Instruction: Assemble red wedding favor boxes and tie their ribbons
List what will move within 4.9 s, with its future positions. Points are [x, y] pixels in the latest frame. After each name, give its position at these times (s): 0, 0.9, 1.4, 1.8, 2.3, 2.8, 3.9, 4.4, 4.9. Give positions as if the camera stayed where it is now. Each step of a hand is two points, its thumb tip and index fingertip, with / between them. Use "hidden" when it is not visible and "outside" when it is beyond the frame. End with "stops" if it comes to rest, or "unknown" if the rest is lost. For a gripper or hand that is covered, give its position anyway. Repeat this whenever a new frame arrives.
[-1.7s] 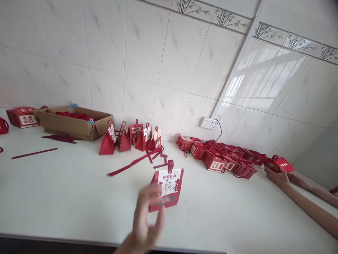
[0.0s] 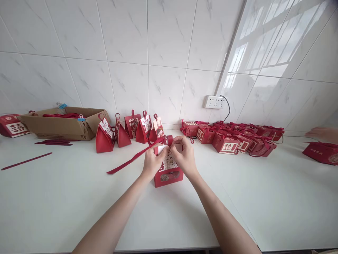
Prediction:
right hand: [174, 146]/[173, 143] [175, 147]/[172, 148] [176, 148]/[174, 151] [174, 146]/[171, 145] [174, 146]/[173, 139] [174, 146]/[173, 140] [174, 147]/[173, 139] [172, 148]/[175, 153] [173, 147]/[174, 147]

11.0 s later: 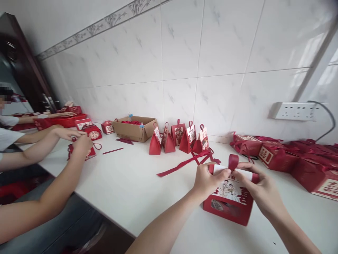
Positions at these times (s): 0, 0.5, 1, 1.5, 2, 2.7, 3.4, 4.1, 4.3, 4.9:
left hand: [231, 170]/[220, 178] [232, 171]/[216, 179] [231, 170]/[214, 178] [230, 169]/[221, 177] [229, 168]/[224, 166] [228, 168]/[226, 168] stops
right hand: [232, 172]/[234, 168] [232, 175]/[231, 169] [231, 173]/[232, 176] [232, 171]/[232, 177] [234, 169]/[230, 173] [239, 170]/[235, 173] [239, 169]/[238, 174] [238, 169]/[237, 174] [238, 169]/[237, 173] [237, 168]/[235, 172]

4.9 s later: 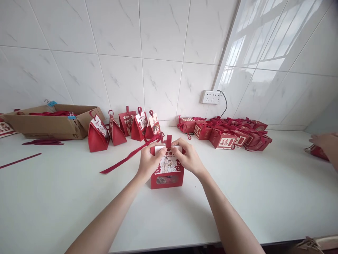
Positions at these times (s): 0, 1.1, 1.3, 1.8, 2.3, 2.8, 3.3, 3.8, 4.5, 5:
red favor box with window and white illustrated flap: [167, 167] [168, 169] [168, 169] [167, 161] [169, 165] [168, 158] [166, 169] [168, 170] stops
left hand: [165, 148]/[166, 148] [168, 149]/[165, 150] [167, 147]/[163, 151] [155, 148]/[161, 147] [162, 146]/[158, 149] [155, 146]/[157, 139] [164, 149]/[162, 147] [166, 152]/[165, 152] [165, 152]/[165, 155] [166, 153]/[165, 157]
right hand: [173, 146]/[172, 150] [171, 144]/[170, 146] [175, 143]/[173, 141] [172, 144]/[175, 144] [173, 143]/[178, 138] [173, 146]/[171, 144] [171, 151]/[171, 147] [172, 149]/[172, 147] [171, 151]/[171, 146] [171, 153]/[170, 153]

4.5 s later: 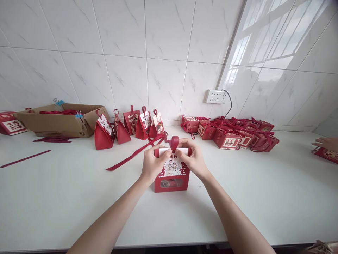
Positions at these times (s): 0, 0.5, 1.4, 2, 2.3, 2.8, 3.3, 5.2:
red favor box with window and white illustrated flap: [172, 169] [172, 170] [172, 170] [172, 169] [172, 170] [172, 170] [172, 170] [177, 151]
left hand: [169, 150]/[169, 153] [171, 151]/[169, 155] [171, 151]/[168, 155] [171, 151]/[168, 156] [173, 151]/[170, 153] [173, 149]/[170, 154] [172, 151]/[168, 154] [158, 142]/[170, 146]
right hand: [176, 150]/[175, 145] [175, 151]/[174, 151] [176, 146]/[174, 149] [176, 144]/[173, 150] [175, 143]/[174, 150] [177, 152]/[174, 146] [176, 151]/[176, 145] [188, 138]/[184, 142]

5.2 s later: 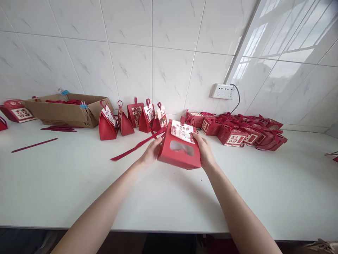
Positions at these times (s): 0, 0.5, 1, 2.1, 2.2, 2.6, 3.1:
red favor box with window and white illustrated flap: [181, 145] [175, 142] [170, 137] [159, 131] stops
left hand: [162, 135]/[174, 140] [180, 151]/[177, 141] [173, 142]/[168, 136] [162, 136]/[159, 129] stops
right hand: [192, 133]/[188, 136] [183, 137]/[176, 137] [186, 136]/[186, 135] [190, 151]/[187, 150] [182, 157]/[177, 154] [183, 150]/[184, 153] [193, 150]/[193, 155]

